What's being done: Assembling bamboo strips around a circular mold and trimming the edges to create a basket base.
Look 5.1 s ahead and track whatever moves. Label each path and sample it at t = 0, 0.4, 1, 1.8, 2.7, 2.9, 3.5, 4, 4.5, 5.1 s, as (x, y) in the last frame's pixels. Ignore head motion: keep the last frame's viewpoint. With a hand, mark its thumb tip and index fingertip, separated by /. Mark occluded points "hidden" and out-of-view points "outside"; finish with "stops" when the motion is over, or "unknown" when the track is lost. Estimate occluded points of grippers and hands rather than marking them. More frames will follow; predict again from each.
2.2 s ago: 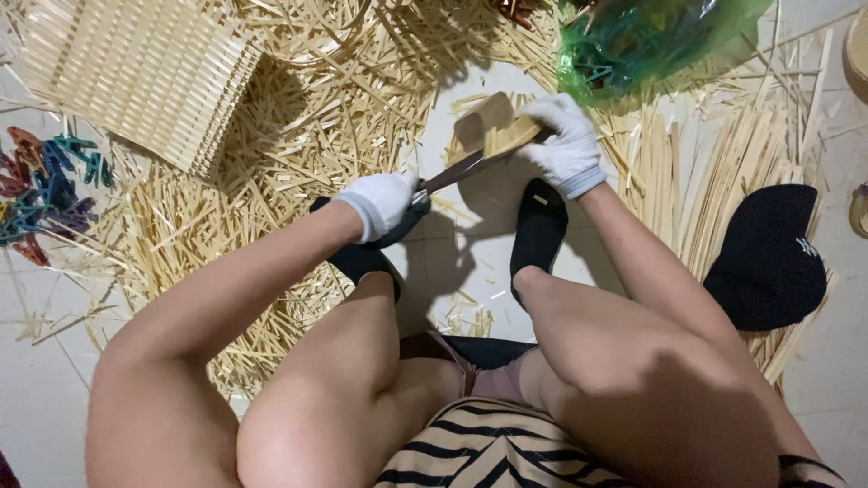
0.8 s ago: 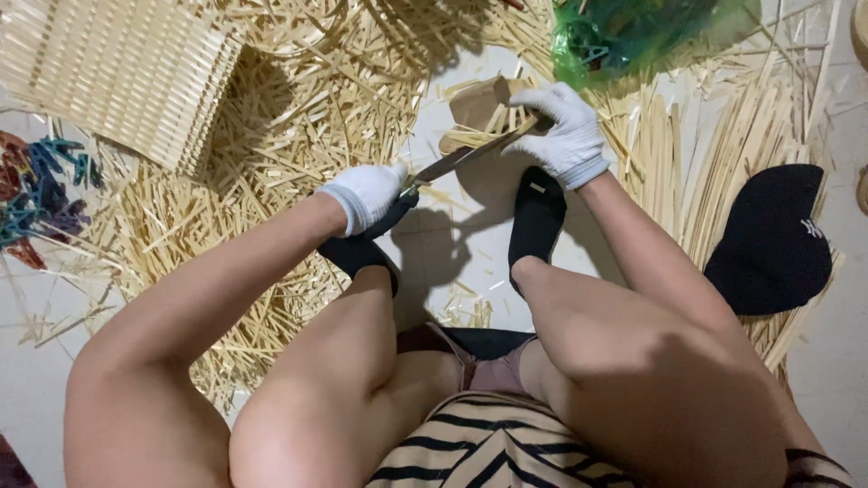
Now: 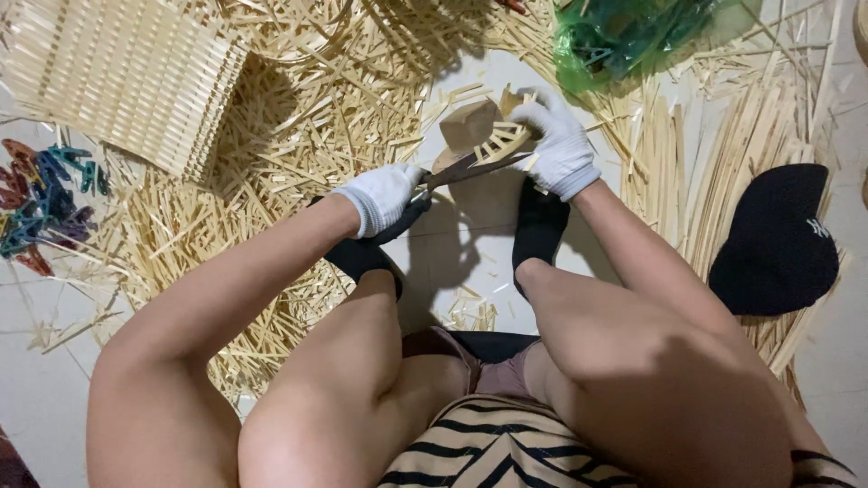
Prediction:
large black scissors: (434, 180) (422, 185) (432, 184) (425, 191) (428, 189) (434, 192) (436, 192) (436, 187) (369, 143) (327, 120)
round wooden mold with block handle: (480, 136) (492, 129) (476, 140) (492, 134) (494, 137) (492, 137) (500, 135) (499, 130) (505, 134) (524, 137)
left hand: (411, 190)/(413, 175) (411, 202)/(397, 194) (424, 207)/(411, 188) (420, 207)/(403, 200) (416, 205)/(399, 193) (429, 204)/(414, 199) (425, 209)/(414, 201) (429, 204)/(415, 195) (355, 176)/(337, 161) (462, 266)/(480, 235)
right hand: (503, 156)/(511, 117) (504, 160)/(529, 83) (491, 164)/(507, 116) (496, 168)/(517, 102) (506, 168)/(524, 131) (518, 155)/(524, 128) (521, 146)/(532, 123) (507, 161)/(526, 125) (503, 165)/(525, 123) (582, 119)/(568, 103)

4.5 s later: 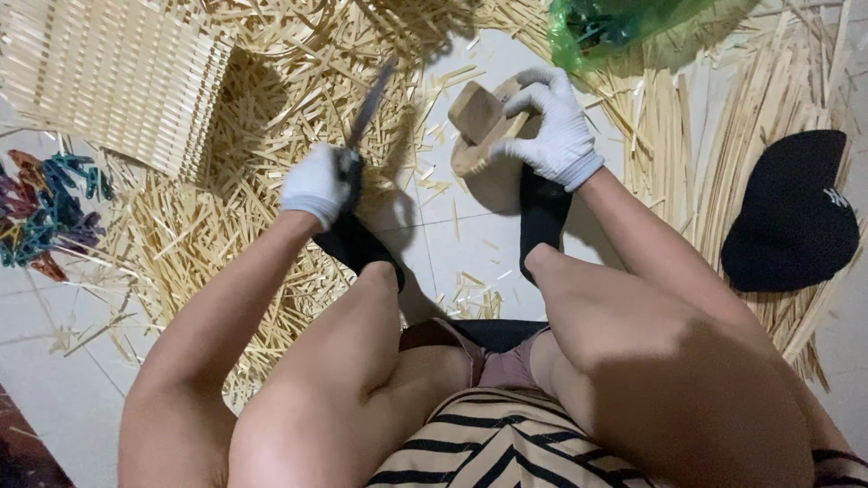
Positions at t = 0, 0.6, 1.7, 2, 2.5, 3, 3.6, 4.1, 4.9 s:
large black scissors: (355, 141) (327, 121) stops
round wooden mold with block handle: (494, 122) (517, 122) (462, 166) (462, 168) (457, 169) (460, 167) (458, 171) (476, 162) (320, 101)
round woven bamboo base: (494, 146) hidden hidden hidden hidden hidden (464, 132) (489, 167) (472, 171)
left hand: (345, 175)/(327, 161) (462, 258)/(479, 225) (438, 119)/(441, 130) (442, 119)/(443, 136) (437, 121)/(440, 135) (438, 125)/(443, 131) (437, 125)/(439, 135) (476, 154)/(464, 111) (362, 98)/(349, 45)
right hand: (494, 155)/(513, 110) (575, 100)/(561, 83) (493, 126)/(491, 128) (495, 124)/(489, 135) (490, 127)/(480, 138) (494, 121)/(483, 130) (489, 125)/(479, 140) (504, 133)/(491, 131) (510, 178)/(504, 162)

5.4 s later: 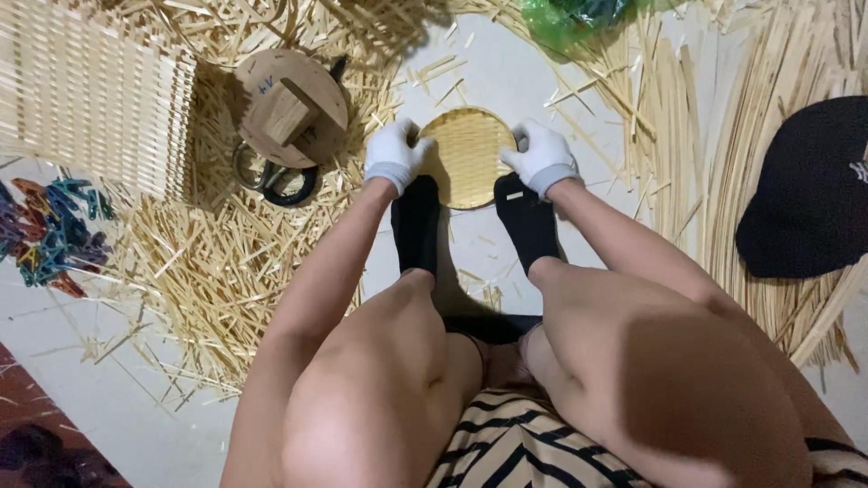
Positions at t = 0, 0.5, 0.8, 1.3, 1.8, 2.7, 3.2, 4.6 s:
left hand: (433, 144)/(417, 142) (416, 148)/(417, 146) (418, 144)/(416, 146) (428, 124)/(423, 123) (442, 113)/(438, 113) (431, 135)/(429, 125) (421, 125)/(422, 116) (426, 123)/(428, 116)
right hand: (499, 154)/(513, 141) (504, 147)/(511, 139) (504, 137)/(513, 132) (501, 125)/(509, 115) (490, 114)/(489, 115) (462, 115)/(463, 113) (496, 150)/(506, 143) (479, 109)/(481, 107)

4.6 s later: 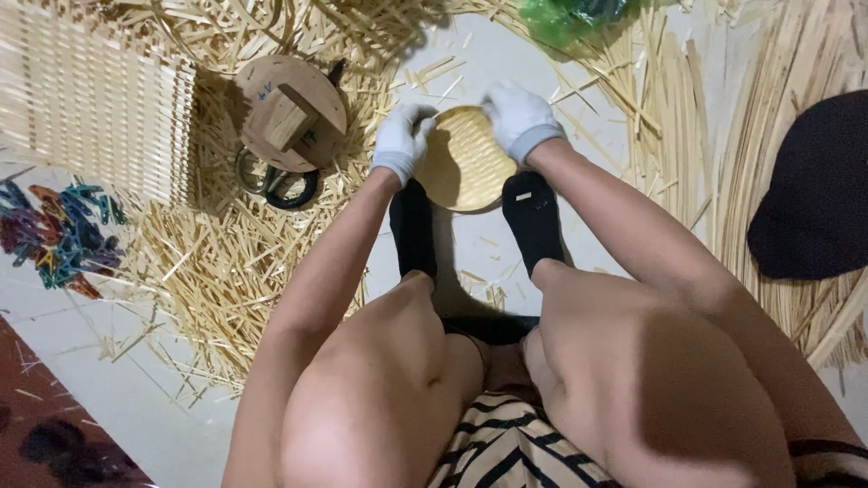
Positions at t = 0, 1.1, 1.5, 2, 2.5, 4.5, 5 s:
long thin bamboo strip: hidden hidden (692, 130) (564, 93) (558, 95) (548, 152) (544, 149)
left hand: (428, 123)/(430, 116) (438, 142)/(431, 140) (435, 143)/(428, 135) (429, 155)/(425, 145) (431, 156)/(428, 143) (450, 124)/(444, 118) (446, 125)/(442, 119)
right hand: (481, 108)/(484, 105) (717, 120)/(727, 111) (592, 93)/(576, 80) (506, 117)/(503, 109) (508, 110)/(494, 107) unknown

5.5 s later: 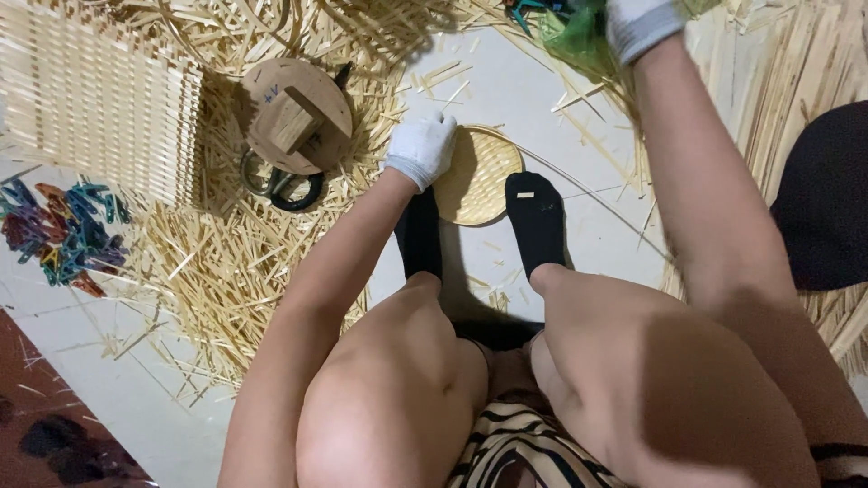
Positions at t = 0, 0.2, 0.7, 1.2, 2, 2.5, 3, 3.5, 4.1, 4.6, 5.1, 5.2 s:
round woven bamboo base: (473, 175) (474, 173) (470, 177) (472, 166) (494, 151) (480, 164) (477, 166) (482, 164) (479, 164) (477, 166) (485, 161) (485, 167)
long thin bamboo strip: (547, 163) (540, 160) (513, 145) (510, 127) (496, 98) (479, 113) (469, 117) (470, 114) (474, 113) stops
small olive-yellow clothespin: hidden (534, 28) (487, 116) (460, 107) (438, 140) (425, 160) (448, 209) (465, 216) (492, 216) (489, 219) (538, 170) (532, 170)
left hand: (449, 138)/(444, 131) (450, 135)/(445, 129) (450, 139)/(445, 129) (442, 135)/(434, 128) (451, 142)/(439, 139) (438, 166)/(429, 164) (442, 139)/(430, 145) (435, 135)/(455, 120) (432, 156)/(436, 127) (440, 128)/(452, 111) (441, 151)/(432, 142) (441, 154)/(430, 143)

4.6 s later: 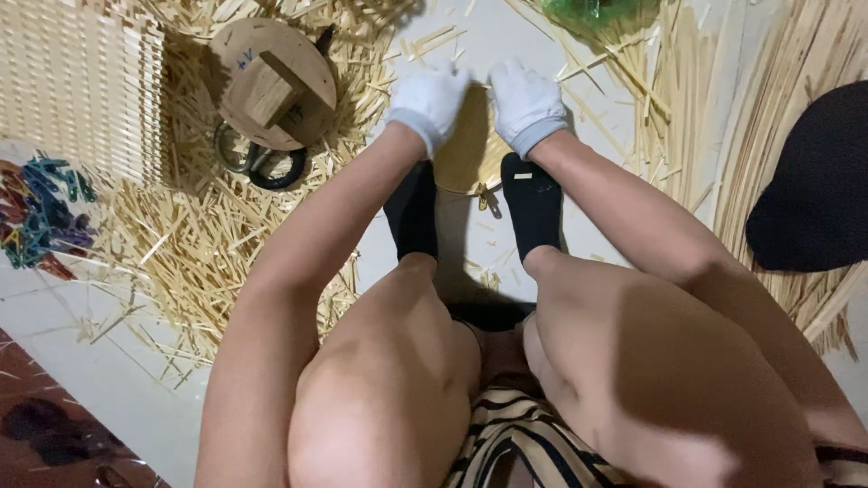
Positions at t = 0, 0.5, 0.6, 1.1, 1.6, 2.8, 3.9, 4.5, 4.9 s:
long thin bamboo strip: (477, 85) (477, 79) (474, 85) (471, 92) (468, 93) (465, 108) stops
small olive-yellow clothespin: (483, 198) (536, 147) (529, 147) hidden hidden hidden hidden (473, 106) (477, 115)
left hand: (432, 100)/(445, 82) (433, 125)/(423, 115) (433, 128)/(421, 115) (431, 140)/(449, 87) (436, 109)/(444, 89) (460, 114)/(443, 105) (437, 107)/(440, 99) (443, 117)/(443, 112) (464, 112)/(468, 105)
right hand: (490, 90)/(498, 80) (495, 70)/(507, 58) (496, 93)/(504, 81) (501, 105)/(498, 88) (489, 97)/(489, 85) (477, 113)/(482, 106) (485, 103)/(489, 97) (474, 120)/(485, 101) (490, 114)/(485, 103)

